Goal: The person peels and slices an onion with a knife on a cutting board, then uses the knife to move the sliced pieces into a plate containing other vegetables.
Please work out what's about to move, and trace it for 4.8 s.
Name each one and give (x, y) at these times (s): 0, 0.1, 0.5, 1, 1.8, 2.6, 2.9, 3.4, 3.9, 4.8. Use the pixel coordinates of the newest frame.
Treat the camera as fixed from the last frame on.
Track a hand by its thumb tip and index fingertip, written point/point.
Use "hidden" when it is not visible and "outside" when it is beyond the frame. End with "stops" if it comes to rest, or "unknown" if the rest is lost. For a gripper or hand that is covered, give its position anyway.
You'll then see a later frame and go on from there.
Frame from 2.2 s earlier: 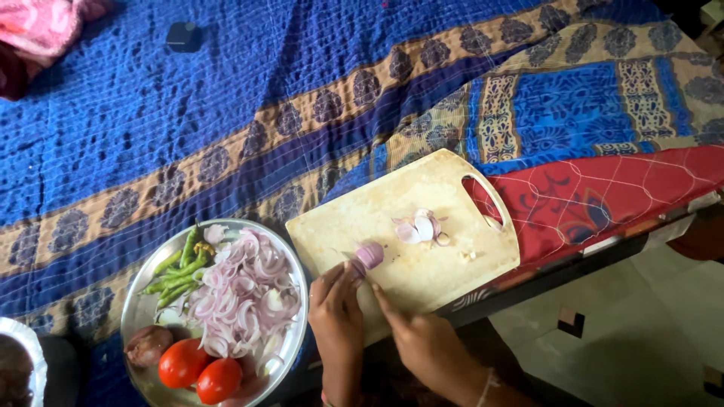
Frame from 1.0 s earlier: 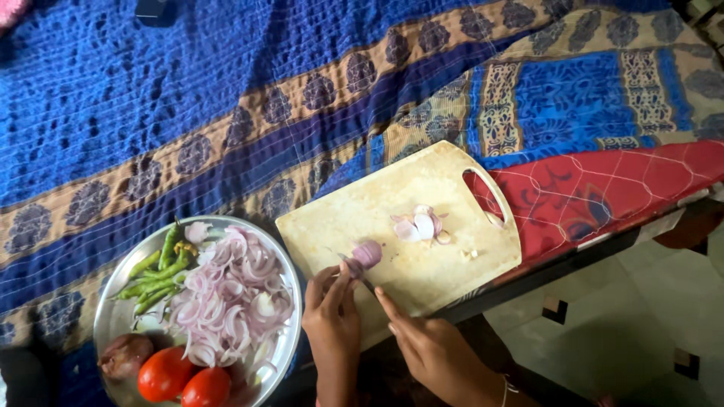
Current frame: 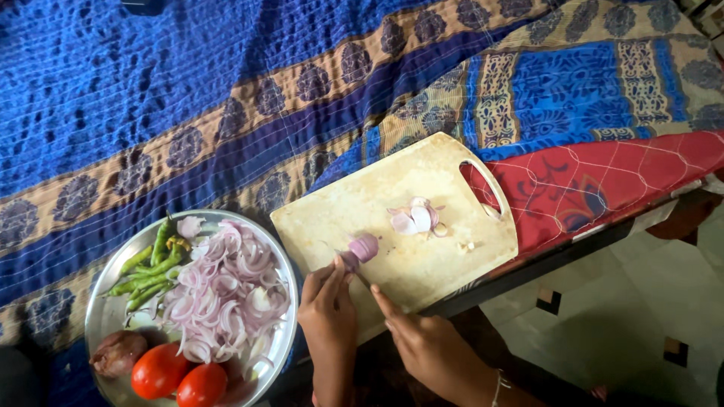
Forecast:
knife with blue handle: (369, 284) (366, 283) (381, 294) (380, 286) (420, 288) (483, 260) (478, 258) (473, 258) (455, 258) (458, 257)
sliced red onion half: (359, 252) (360, 251) (358, 254) (358, 251) (356, 254) (343, 259) (206, 310) (190, 326) (175, 323) (185, 315)
left hand: (344, 275)/(341, 259) (343, 276)/(341, 260) (344, 281)/(336, 253) (345, 274)/(340, 252) (364, 269)/(343, 244) (330, 228)/(335, 226) (187, 279)/(209, 271) (156, 296)/(184, 305) (163, 305)/(171, 307) (177, 295)/(181, 293)
right hand: (389, 330)/(376, 285) (384, 328)/(369, 278) (403, 345)/(393, 298) (395, 327)/(385, 281) (439, 332)/(437, 292) (495, 307)/(491, 260) (491, 305)/(485, 259) (486, 306)/(481, 259) (470, 302)/(463, 256) (471, 297)/(465, 254)

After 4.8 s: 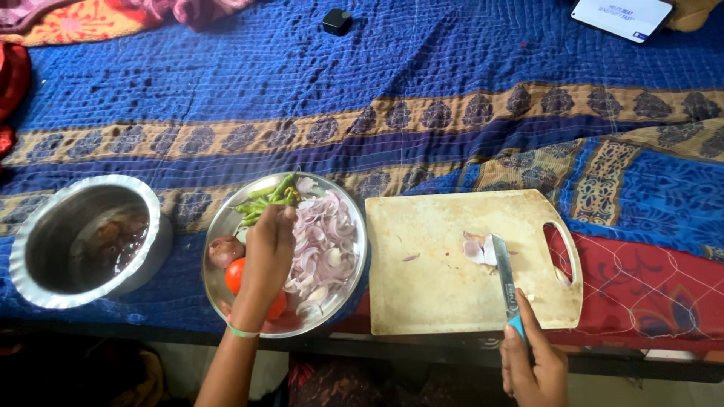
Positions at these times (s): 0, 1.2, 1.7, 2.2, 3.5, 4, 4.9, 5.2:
knife with blue handle: (509, 293) (508, 285) (491, 286) (507, 280) stops
left hand: (290, 212)/(291, 215) (297, 204)/(291, 236) (299, 242)/(309, 221) (291, 218)/(292, 218) (283, 224)/(289, 206) (285, 219)/(288, 219) (279, 230)/(287, 228) (285, 236)/(288, 223)
right hand: (508, 334)/(517, 293) (506, 327)/(516, 288) (493, 320)/(499, 285) (512, 313)/(516, 278) (507, 309)/(511, 274) stops

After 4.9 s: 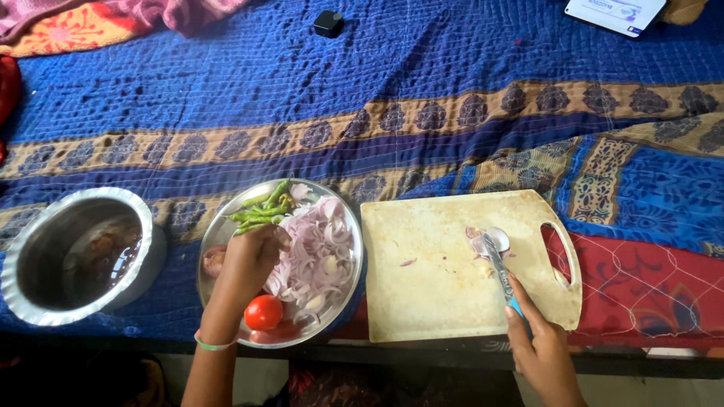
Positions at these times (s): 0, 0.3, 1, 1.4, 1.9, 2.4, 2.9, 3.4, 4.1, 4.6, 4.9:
left hand: (275, 237)/(282, 234) (281, 242)/(283, 230) (293, 259)/(277, 205) (264, 242)/(263, 206) (266, 242)/(274, 229) (276, 236)/(284, 234) (273, 236)/(284, 238) (287, 240)/(286, 228) (288, 250)/(284, 236) (289, 249)/(283, 241) (286, 246)/(283, 231)

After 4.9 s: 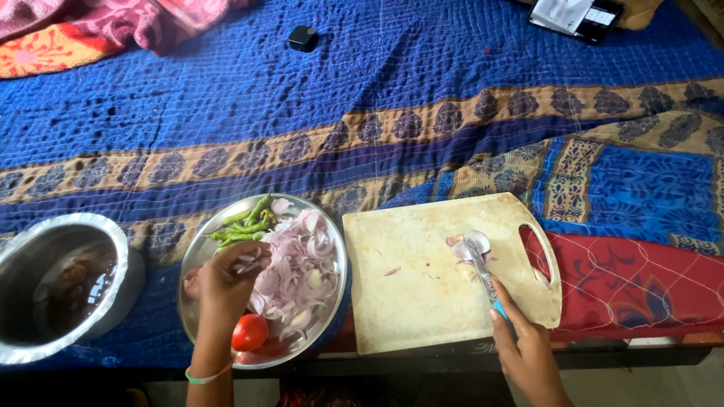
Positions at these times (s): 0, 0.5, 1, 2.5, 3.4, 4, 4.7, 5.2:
left hand: (267, 262)/(264, 246) (256, 267)/(272, 245) (253, 267)/(267, 243) (256, 253)/(265, 238) (254, 258)/(263, 239) (257, 265)/(263, 252) (255, 285)/(261, 265) (277, 297)/(279, 268)

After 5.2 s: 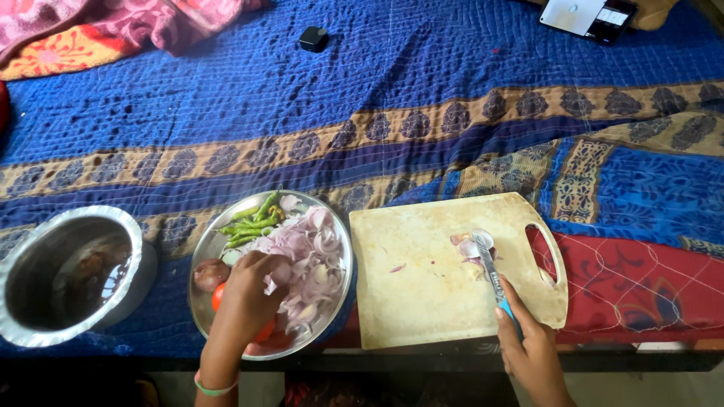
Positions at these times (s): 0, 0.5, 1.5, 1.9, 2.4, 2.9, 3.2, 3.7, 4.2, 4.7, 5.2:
left hand: (285, 290)/(288, 262) (284, 271)/(277, 265) (286, 269)/(279, 263) (267, 273)/(277, 257) (269, 279)/(282, 248) (297, 254)/(289, 231) (294, 258)/(287, 239) (264, 241)/(265, 233) (261, 238)/(272, 231) (268, 247)/(275, 238) (277, 251)/(273, 243)

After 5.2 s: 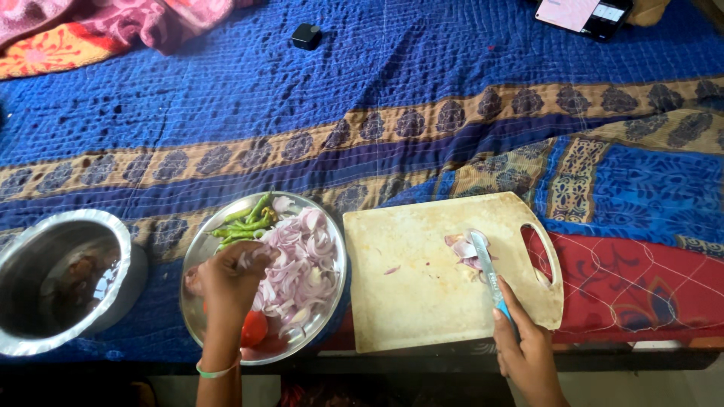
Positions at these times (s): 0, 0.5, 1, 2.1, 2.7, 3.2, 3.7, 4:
left hand: (269, 255)/(265, 247) (275, 267)/(277, 232) (308, 234)/(308, 211) (240, 251)/(246, 244) (249, 236)/(240, 244) (249, 248)/(249, 235) (272, 235)/(266, 227) (237, 242)/(235, 232)

